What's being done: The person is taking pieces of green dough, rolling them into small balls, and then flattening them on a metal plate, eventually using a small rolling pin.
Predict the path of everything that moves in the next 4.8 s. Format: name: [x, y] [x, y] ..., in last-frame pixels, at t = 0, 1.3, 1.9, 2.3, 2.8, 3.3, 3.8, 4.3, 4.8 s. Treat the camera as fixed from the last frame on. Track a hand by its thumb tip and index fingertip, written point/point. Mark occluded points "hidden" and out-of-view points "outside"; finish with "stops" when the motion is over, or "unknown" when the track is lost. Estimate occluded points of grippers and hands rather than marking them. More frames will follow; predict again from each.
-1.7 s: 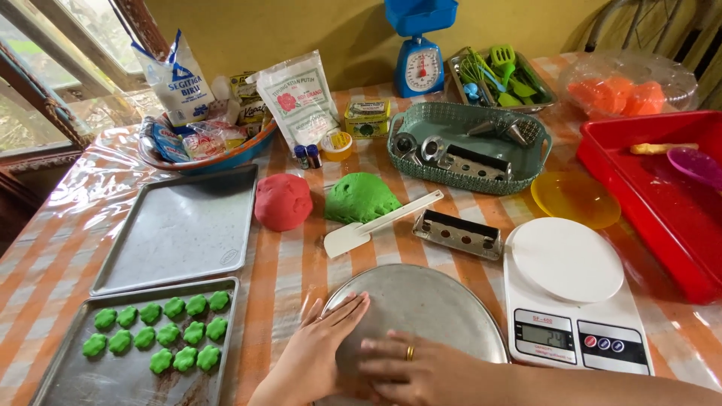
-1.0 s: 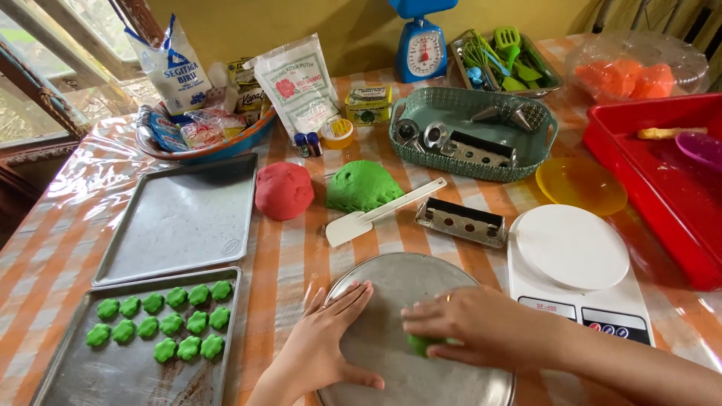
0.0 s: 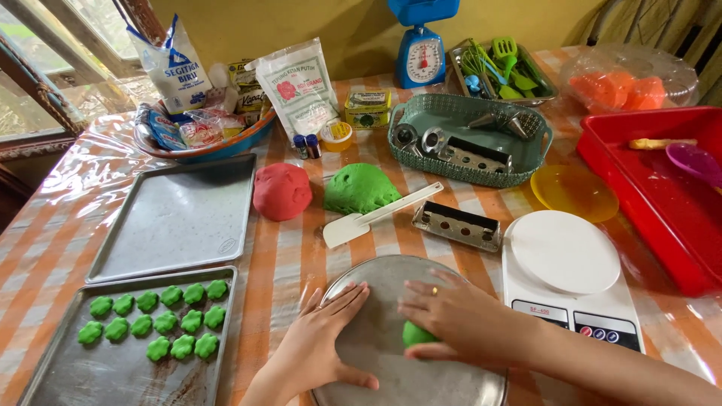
small piece of green dough: [420, 335] [429, 365] [412, 327] [433, 361] [428, 341] [409, 324] [412, 338] [416, 321] [410, 345]
right hand: [406, 358]/[399, 312] [428, 389]/[397, 374] [423, 351]/[392, 289] [433, 377]/[415, 379] [433, 354]/[407, 324] [408, 329]/[399, 302] [410, 340]/[394, 321] [430, 314]/[409, 278] [411, 369]/[378, 323]

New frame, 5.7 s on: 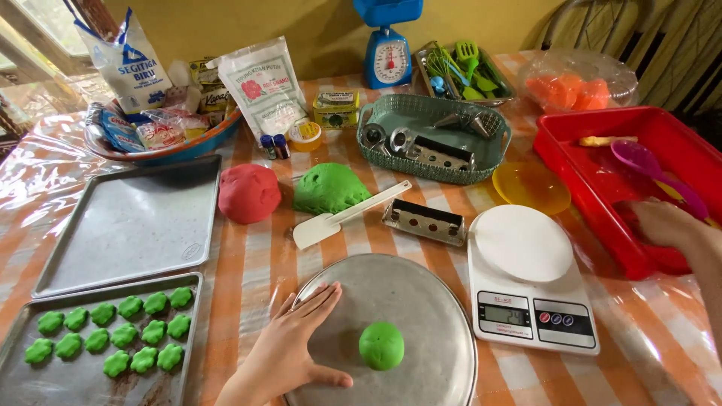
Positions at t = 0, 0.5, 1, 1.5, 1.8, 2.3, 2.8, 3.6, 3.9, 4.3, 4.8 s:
steel rolling pin: hidden [634, 192] [495, 246] [368, 346] [371, 345] [371, 347] [369, 352] [369, 351] [365, 346] [376, 345] [369, 338]
left hand: [354, 384]/[338, 287] [356, 385]/[339, 287] [414, 351]/[410, 302] [400, 360]/[356, 340] [377, 365]/[330, 350] [363, 371]/[311, 363] [362, 372]/[317, 367] [347, 350]/[324, 336] [328, 330]/[325, 323] [345, 365]/[323, 338] [318, 332]/[302, 363]
right hand: [631, 222]/[610, 214] [638, 208]/[648, 217] [531, 255]/[539, 269] [423, 347]/[437, 332] [428, 347]/[441, 331] [430, 348]/[442, 338] [426, 353]/[435, 340] [392, 350]/[389, 317] [386, 325]/[393, 320] [416, 344]/[418, 319] [414, 317]/[442, 327]

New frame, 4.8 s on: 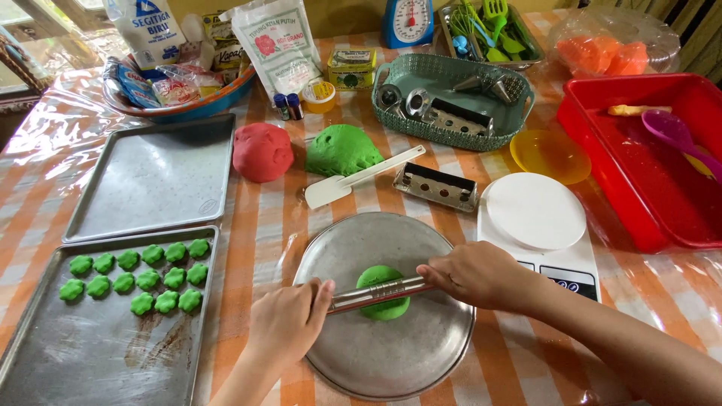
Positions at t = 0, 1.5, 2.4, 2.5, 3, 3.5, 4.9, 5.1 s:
steel rolling pin: [377, 293] [364, 253] [374, 314] [375, 321] [370, 285] [365, 253] [372, 266] [373, 265]
left hand: [329, 285]/[312, 313] [320, 251]/[307, 239] [339, 376]/[318, 321] [333, 381]/[320, 330] [319, 308]/[320, 282] [315, 242]/[306, 234] [358, 321]/[294, 253] [361, 340]/[297, 265]
right hand: [422, 275]/[448, 288] [404, 239]/[428, 234] [440, 337]/[426, 296] [444, 338]/[432, 316] [434, 285]/[425, 263] [407, 235]/[399, 229] [419, 323]/[413, 236] [413, 321]/[413, 240]

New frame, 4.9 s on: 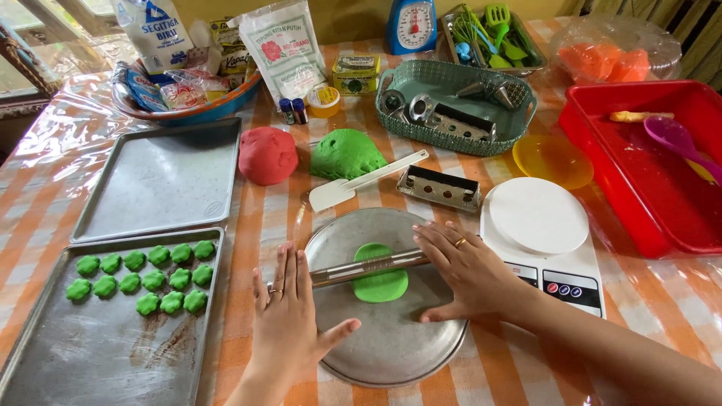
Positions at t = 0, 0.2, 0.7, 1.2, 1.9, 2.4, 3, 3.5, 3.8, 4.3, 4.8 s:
steel rolling pin: [375, 266] [376, 265] [377, 273] [381, 282] [379, 286] [381, 293] [389, 313] [393, 333] [389, 350] [378, 290] [374, 270]
left hand: [361, 321]/[299, 253] [364, 341]/[301, 265] [358, 339]/[300, 279] [356, 336]/[303, 303] [347, 253]/[318, 224] [358, 266]/[328, 237] [360, 312]/[335, 265] [375, 359]/[346, 299] [344, 359]/[338, 347] [332, 313]/[334, 283] [332, 256]/[319, 238]
right hand: [421, 324]/[415, 238] [416, 322]/[416, 241] [415, 321]/[417, 254] [420, 329]/[424, 270] [375, 250]/[377, 216] [381, 266]/[388, 230] [396, 324]/[390, 255] [407, 369]/[406, 294] [455, 344]/[435, 332] [431, 293]/[410, 272] [402, 228]/[414, 241]

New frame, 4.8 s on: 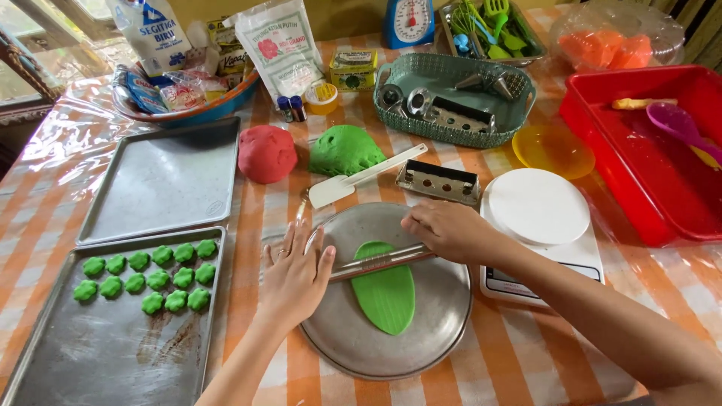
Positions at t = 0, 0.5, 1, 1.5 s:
steel rolling pin: [375, 263] [370, 245] [372, 256] [379, 271]
left hand: [333, 250]/[320, 233] [321, 220]/[316, 208] [324, 232]/[309, 209] [343, 298]/[317, 252]
right hand: [402, 220]/[415, 233] [403, 191]/[409, 211] [394, 220]/[402, 219] [408, 285]/[407, 235]

